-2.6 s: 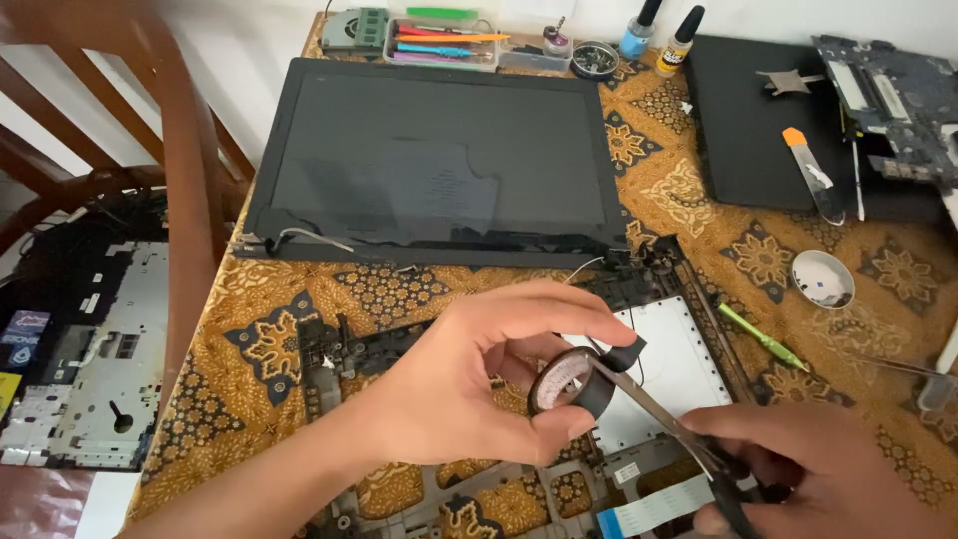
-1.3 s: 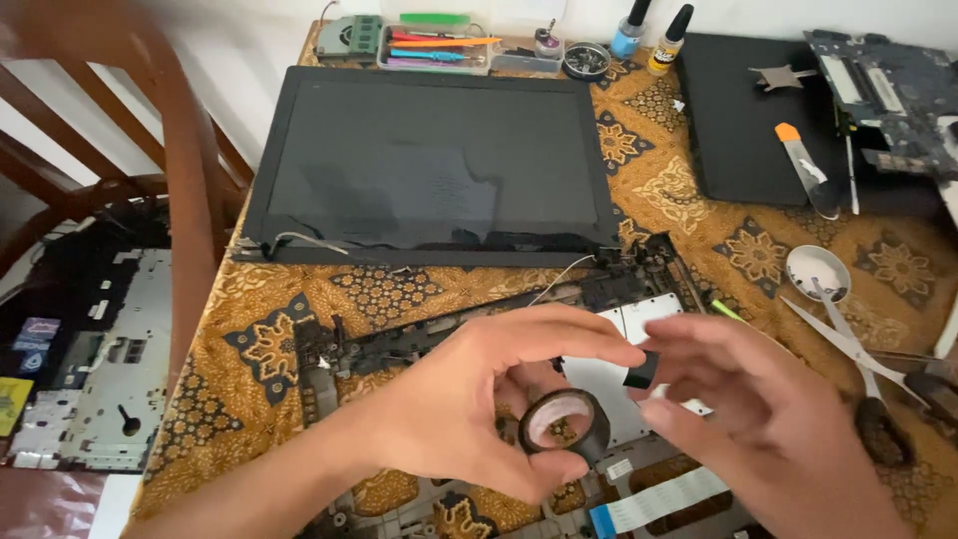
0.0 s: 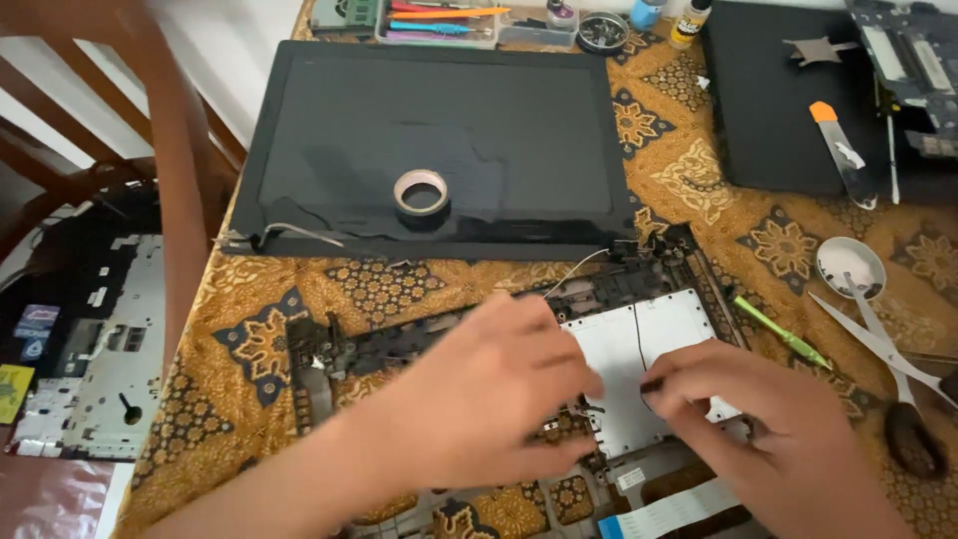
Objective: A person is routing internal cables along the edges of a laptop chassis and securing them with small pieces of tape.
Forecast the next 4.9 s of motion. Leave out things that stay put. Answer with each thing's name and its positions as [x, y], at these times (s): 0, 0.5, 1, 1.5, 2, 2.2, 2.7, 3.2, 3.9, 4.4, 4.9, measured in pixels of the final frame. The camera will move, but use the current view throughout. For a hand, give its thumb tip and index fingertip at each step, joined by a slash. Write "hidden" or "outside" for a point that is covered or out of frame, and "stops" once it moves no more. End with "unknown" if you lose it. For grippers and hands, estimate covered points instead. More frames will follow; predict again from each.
small piece of black tape: [651, 388] [635, 395] [612, 337] [614, 351] [604, 365] [607, 371] [602, 371] [601, 384] [608, 407] [606, 406] [594, 407]
thin white cable: [557, 286] [555, 267] [548, 301] [546, 297] [542, 296] [541, 297] [538, 292] [535, 298] [541, 305] [549, 303] [551, 312]
left hand: [593, 450]/[593, 393] [598, 355]/[606, 343] [592, 351]/[601, 333] [593, 352]/[599, 341] [595, 348]/[592, 342] [595, 355]/[591, 341] [591, 349]/[591, 342] [594, 366]/[595, 363] [600, 382]/[602, 375] [591, 378]/[598, 367] [574, 383]/[591, 377]
right hand: [666, 407]/[656, 412] [641, 384]/[683, 375] [611, 373]/[621, 344] [618, 382]/[616, 348] [612, 387]/[607, 337] [620, 395]/[605, 352] [617, 395]/[608, 348] [625, 376]/[613, 336] [644, 397]/[610, 363] [652, 401]/[615, 371] [644, 402]/[602, 376]

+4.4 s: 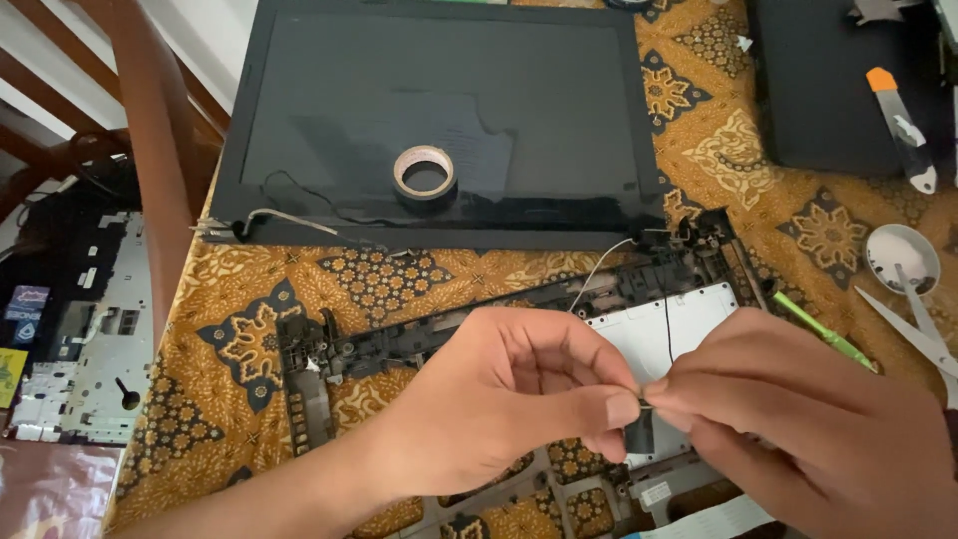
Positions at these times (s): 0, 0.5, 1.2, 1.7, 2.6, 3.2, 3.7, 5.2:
small piece of black tape: [639, 431] [624, 430] [630, 437] [641, 430] [649, 424] [646, 410] [632, 387] [626, 396]
thin white cable: [572, 307] [574, 317] [570, 316] [559, 313] [529, 336] [565, 332] [532, 331] [504, 318]
left hand: [626, 405]/[633, 389] [604, 408]/[622, 399] [611, 412]/[620, 408] [616, 412]/[624, 406] [637, 417]/[640, 404] [636, 419]/[640, 419] [626, 406]/[617, 402] [621, 408]/[609, 405]
right hand: [690, 421]/[647, 385] [680, 422]/[632, 391] [662, 443]/[630, 401] [658, 421]/[635, 391] [674, 450]/[653, 410] outside/[658, 433] [664, 503]/[628, 395] [641, 452]/[623, 387]

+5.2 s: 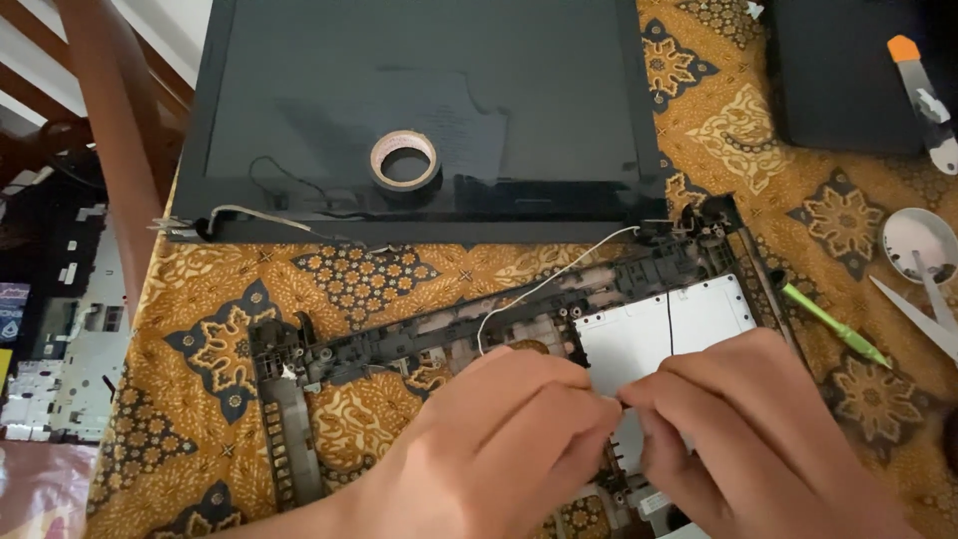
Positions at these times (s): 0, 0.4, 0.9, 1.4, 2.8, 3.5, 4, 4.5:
small piece of black tape: [620, 404] [627, 411] [622, 412] [611, 406] [643, 445] [634, 406] [640, 430] [631, 435]
thin white cable: [486, 319] [520, 323] [542, 316] [565, 333] [569, 326] [567, 312] [574, 323] [583, 315]
left hand: [613, 424]/[600, 420] [610, 415]/[618, 412] [609, 408]/[616, 402] [601, 390]/[586, 402] [621, 453]/[633, 435] [625, 419]/[616, 419] [621, 441]/[598, 432] [613, 444]/[612, 403]
right hand: [636, 461]/[616, 390] [649, 440]/[605, 410] [645, 439]/[603, 392] [625, 471]/[614, 391] [673, 452]/[640, 413] [646, 389]/[637, 388] [667, 439]/[650, 389] [658, 452]/[636, 425]

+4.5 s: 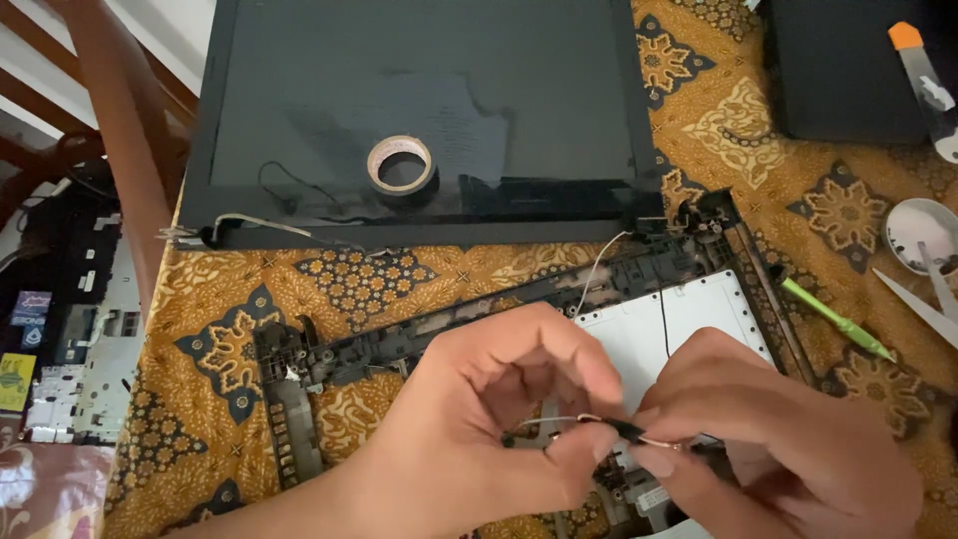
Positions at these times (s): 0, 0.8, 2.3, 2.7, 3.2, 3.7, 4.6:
small piece of black tape: [624, 430] [649, 442] [639, 426] [646, 451] [646, 445] [623, 439] [603, 434]
thin white cable: [576, 313] [580, 333] [586, 306] [557, 334] stops
left hand: [606, 439]/[603, 399] [631, 429]/[637, 426] [620, 414]/[583, 391] [622, 438]/[638, 435] [627, 447]/[648, 435] [613, 430]/[607, 452] [595, 418]/[591, 469]
right hand: [654, 447]/[631, 420] [706, 513]/[672, 430] [668, 477]/[686, 430] [679, 493]/[691, 426] [678, 493]/[657, 443] [659, 424]/[629, 411] [637, 458]/[605, 422]

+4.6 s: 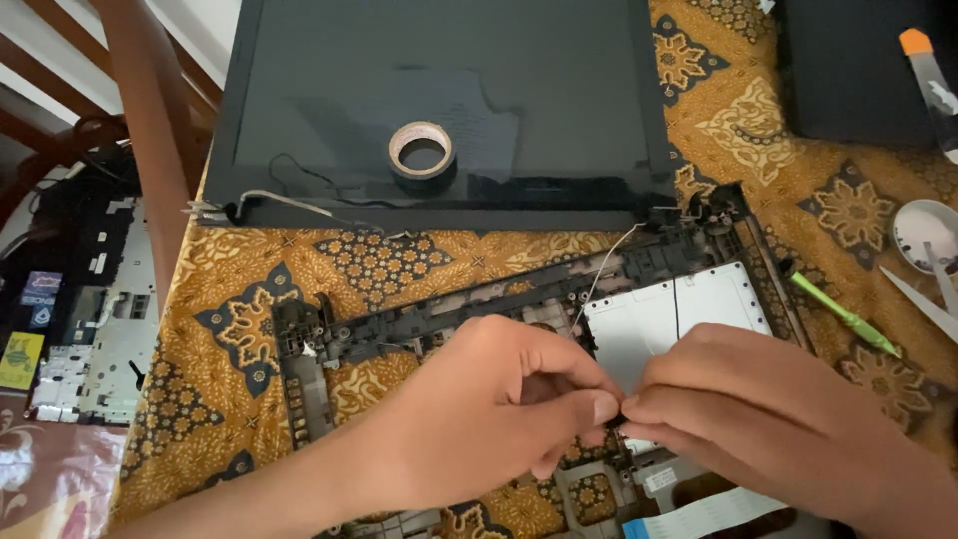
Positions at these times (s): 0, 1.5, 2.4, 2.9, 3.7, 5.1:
small piece of black tape: [617, 418] [625, 381] [630, 390] stops
thin white cable: [575, 323] [582, 329] [571, 327] [561, 327] [509, 324] [500, 323]
left hand: [611, 399]/[606, 449] [625, 410]/[630, 385] [625, 400]/[622, 399] [621, 399]/[623, 386] [643, 538]/[638, 368] [629, 480]/[626, 389]
right hand: [648, 444]/[617, 407] [653, 385]/[638, 365] [649, 380]/[648, 385] [650, 375]/[660, 365] [650, 403]/[640, 371] [632, 425]/[624, 390]

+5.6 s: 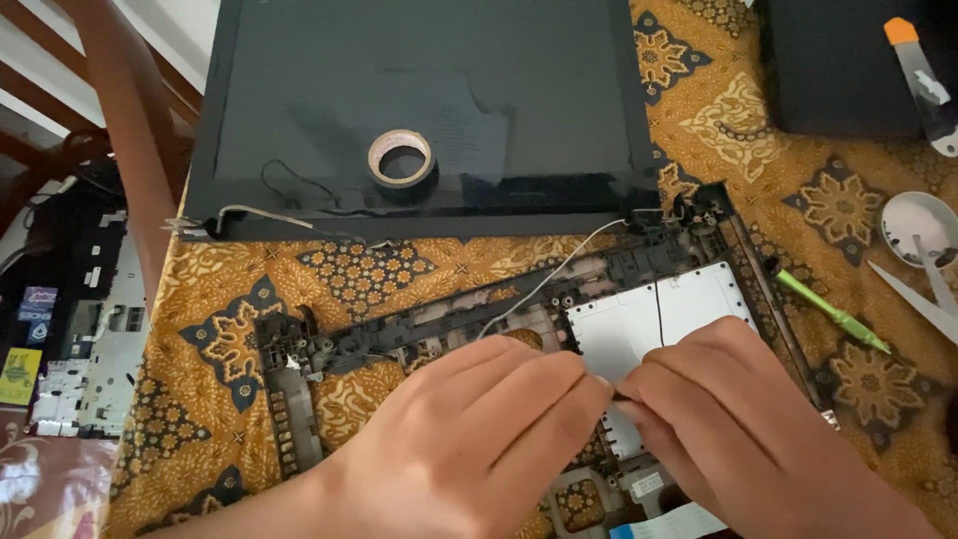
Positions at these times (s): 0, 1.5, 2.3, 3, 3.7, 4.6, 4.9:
small piece of black tape: [615, 397] [619, 438] [625, 437] [632, 426] [632, 433] [623, 416] [627, 429]
thin white cable: [485, 329] [517, 327] [546, 322] [496, 324] [496, 324] [492, 324] [483, 317]
left hand: outside/[606, 402] [612, 419]/[608, 435] [605, 436]/[619, 436] [612, 430]/[617, 411] [600, 444]/[615, 414] [598, 424]/[602, 418] [591, 440]/[599, 433]
right hand: [620, 445]/[610, 391] outside/[620, 438] [640, 451]/[623, 413] [642, 439]/[633, 402] [643, 463]/[647, 371] [680, 454]/[660, 373] [715, 468]/[692, 389]

